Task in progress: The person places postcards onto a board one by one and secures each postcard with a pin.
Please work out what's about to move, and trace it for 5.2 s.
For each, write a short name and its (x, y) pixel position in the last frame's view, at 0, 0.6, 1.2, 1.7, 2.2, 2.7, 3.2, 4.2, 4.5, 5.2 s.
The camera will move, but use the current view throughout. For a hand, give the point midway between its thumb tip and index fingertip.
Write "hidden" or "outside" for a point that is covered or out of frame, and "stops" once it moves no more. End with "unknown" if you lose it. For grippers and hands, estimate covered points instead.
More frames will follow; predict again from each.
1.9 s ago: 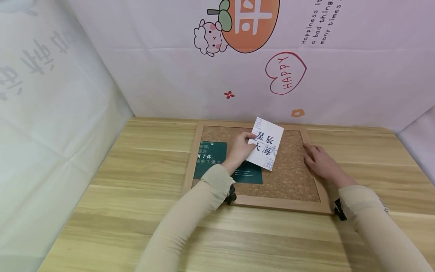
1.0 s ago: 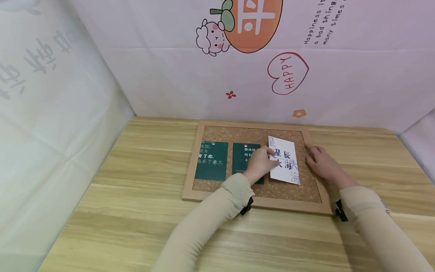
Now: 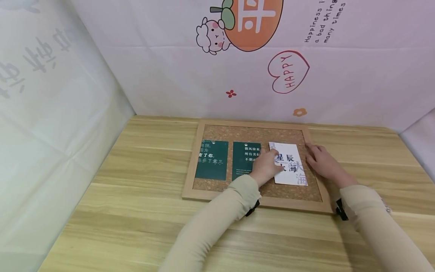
small pushpin: hidden hidden hidden (340, 175) (340, 175) (338, 177) (338, 177) (330, 161) (320, 152) (298, 144)
right hand: (310, 148) (310, 148) (314, 147) (331, 156) (340, 168) (342, 174) (342, 175) (334, 160) (325, 152) (302, 141)

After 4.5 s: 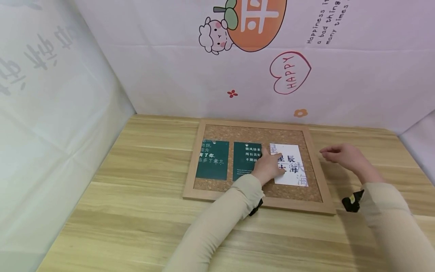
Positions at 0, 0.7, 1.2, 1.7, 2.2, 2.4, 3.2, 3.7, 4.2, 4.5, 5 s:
small pushpin: (321, 153) (299, 145) (288, 144) (285, 146) stops
right hand: (326, 152) (303, 141) (294, 142) (290, 143) stops

